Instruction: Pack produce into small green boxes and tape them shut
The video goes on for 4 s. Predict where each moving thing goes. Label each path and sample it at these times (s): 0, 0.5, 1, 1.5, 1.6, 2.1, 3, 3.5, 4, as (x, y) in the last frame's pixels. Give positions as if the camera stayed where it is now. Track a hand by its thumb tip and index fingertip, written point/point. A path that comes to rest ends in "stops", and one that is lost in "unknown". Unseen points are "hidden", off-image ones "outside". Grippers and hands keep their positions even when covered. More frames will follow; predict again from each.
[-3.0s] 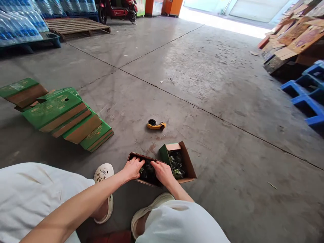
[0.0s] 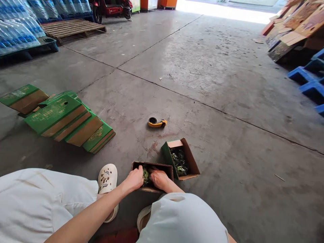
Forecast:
plastic-wrapped green produce: (147, 176) (154, 180) (153, 178) (153, 181) (148, 180) stops
left hand: (141, 177)/(142, 170) (147, 178)/(144, 172) (146, 179)/(151, 180) (144, 176)/(150, 169) (138, 168)/(142, 162) (137, 168)/(135, 158) (148, 181)/(145, 160) (134, 166)/(139, 158) (145, 174)/(143, 169)
right hand: (153, 179)/(151, 180) (161, 174)/(156, 175) (157, 179)/(154, 175) (171, 176)/(170, 177) (169, 182)/(168, 183) (166, 181)/(162, 177) (160, 189)/(159, 185) (161, 191)/(159, 187) (159, 192)/(159, 188)

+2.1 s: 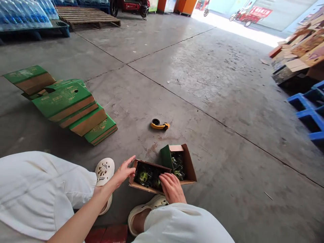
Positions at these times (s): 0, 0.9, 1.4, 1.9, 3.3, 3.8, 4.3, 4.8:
small green cardboard box: (150, 178) (150, 176) (150, 178) (149, 178) (149, 173) (147, 174) (148, 174) (148, 154)
left hand: (137, 166)/(136, 156) (147, 180)/(145, 160) (135, 164)/(140, 156) (145, 173)/(141, 167) (138, 172)/(136, 161) (145, 179)/(154, 168) (141, 183)/(153, 163) (137, 162)/(151, 147)
right hand: (163, 182)/(160, 178) (156, 190)/(155, 185) (157, 192)/(155, 188) (155, 192)/(155, 188) (157, 183)/(153, 174) (156, 192)/(154, 171) (154, 189)/(154, 164) (152, 164)/(151, 149)

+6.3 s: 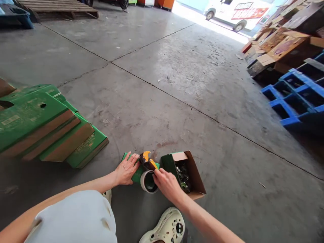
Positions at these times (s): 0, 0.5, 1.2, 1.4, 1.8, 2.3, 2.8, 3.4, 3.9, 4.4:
small green cardboard box: (137, 170) (133, 172) (128, 171) (126, 170) (125, 172) stops
yellow tape dispenser: (149, 170) (145, 169) (145, 161) (142, 160) (137, 166) (138, 164) (132, 159) (131, 164) (124, 164) (125, 164)
left hand: (134, 182)/(141, 160) (132, 177)/(135, 157) (128, 166)/(130, 150) (129, 166)/(129, 148) (123, 157)/(123, 146) (124, 149)/(128, 157) (124, 150)/(129, 156) (123, 154)/(127, 158) (118, 152)/(116, 156) (117, 152)/(116, 156)
right hand: (156, 173)/(157, 176) (151, 172)/(152, 162) (150, 165)/(150, 159) (146, 164)/(146, 156) (143, 168)/(142, 159) (143, 167)/(141, 158) (143, 163)/(139, 149) (132, 172)/(139, 167) (123, 166)/(130, 166) (126, 168)/(134, 169)

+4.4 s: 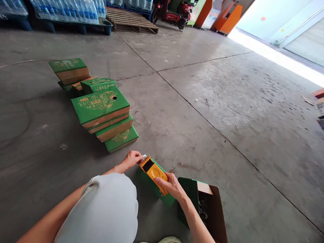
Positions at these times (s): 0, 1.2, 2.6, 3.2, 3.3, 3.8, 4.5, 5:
yellow tape dispenser: (155, 174) (155, 177) (160, 182) (160, 182) (160, 181) (162, 185) stops
left hand: (145, 158)/(142, 161) (145, 162)/(142, 162) (134, 149)/(132, 151) (138, 155)/(135, 158) (139, 158)/(137, 161) (142, 167)/(140, 160) (145, 185)/(152, 159) (149, 179)/(152, 169)
right hand: (156, 178)/(158, 182) (154, 180)/(158, 183) (160, 185)/(162, 189) (161, 186)/(164, 190) (162, 187)/(164, 190) (163, 189)/(166, 193) (164, 188)/(165, 192) (163, 185)/(166, 190)

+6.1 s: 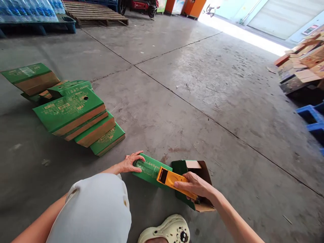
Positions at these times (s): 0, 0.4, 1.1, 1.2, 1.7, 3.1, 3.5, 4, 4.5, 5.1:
small green cardboard box: (152, 171) (155, 173) (152, 169) (151, 170) (153, 172) (140, 170) stops
yellow tape dispenser: (175, 182) (174, 183) (169, 181) (170, 184) (192, 207) (182, 212) (187, 223) (168, 205) (157, 190) (170, 196)
left hand: (141, 171)/(144, 160) (144, 180)/(150, 158) (139, 174)/(155, 163) (142, 180)/(158, 162) (141, 182)/(161, 169) (131, 184)/(151, 179) (131, 187)/(151, 182) (131, 183)/(151, 183) (132, 183)/(152, 181) (135, 183)/(151, 167)
right hand: (174, 184)/(185, 187) (172, 187)/(181, 187) (165, 183)/(173, 188) (166, 183)/(173, 191) (192, 209)/(198, 217) (184, 220)/(184, 224) (189, 232)/(190, 236) (166, 206)/(169, 207) (157, 188)/(158, 187) (171, 191)/(173, 201)

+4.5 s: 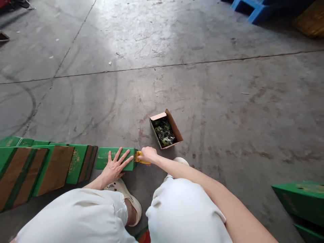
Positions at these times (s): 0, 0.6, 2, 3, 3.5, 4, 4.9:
yellow tape dispenser: (143, 158) (143, 155) (145, 142) (135, 155) (148, 160) (162, 166) (147, 132)
left hand: (123, 171)/(133, 156) (125, 169)/(127, 147) unknown
right hand: (139, 157)/(143, 155) (140, 152)/(149, 156) (141, 142)/(148, 146) (133, 155)/(141, 159) unknown

